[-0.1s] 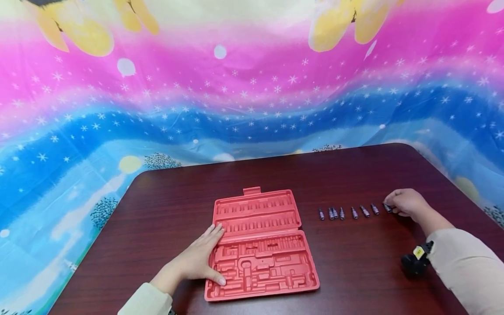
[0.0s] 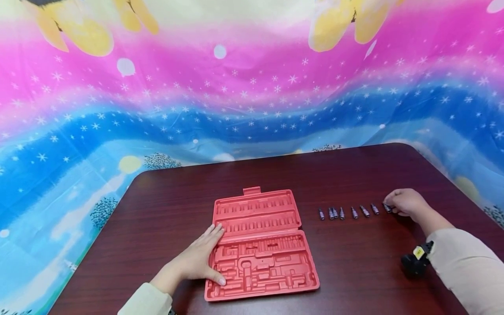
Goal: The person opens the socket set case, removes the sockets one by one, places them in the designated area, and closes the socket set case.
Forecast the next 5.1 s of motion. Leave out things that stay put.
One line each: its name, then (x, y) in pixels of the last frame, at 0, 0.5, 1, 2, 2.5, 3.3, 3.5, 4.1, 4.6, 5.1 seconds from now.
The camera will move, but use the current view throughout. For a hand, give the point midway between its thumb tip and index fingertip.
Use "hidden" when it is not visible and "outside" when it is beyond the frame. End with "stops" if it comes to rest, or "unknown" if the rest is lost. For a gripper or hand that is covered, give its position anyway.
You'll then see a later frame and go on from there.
red plastic socket case: (260, 243) (260, 243) (260, 243) (260, 243) (261, 244) (254, 234) (253, 234) (253, 238) (255, 255) (256, 257)

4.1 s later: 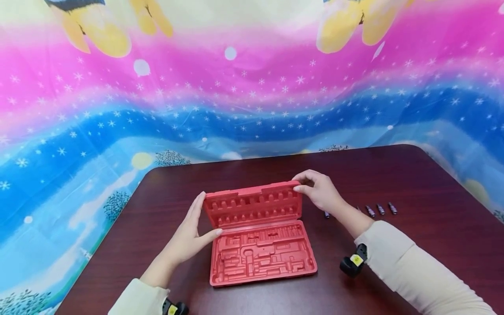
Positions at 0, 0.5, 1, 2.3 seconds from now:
red plastic socket case: (259, 233) (260, 249) stops
left hand: (214, 212) (220, 226) (224, 248) (263, 260)
right hand: (296, 185) (304, 218) (303, 237) (295, 254)

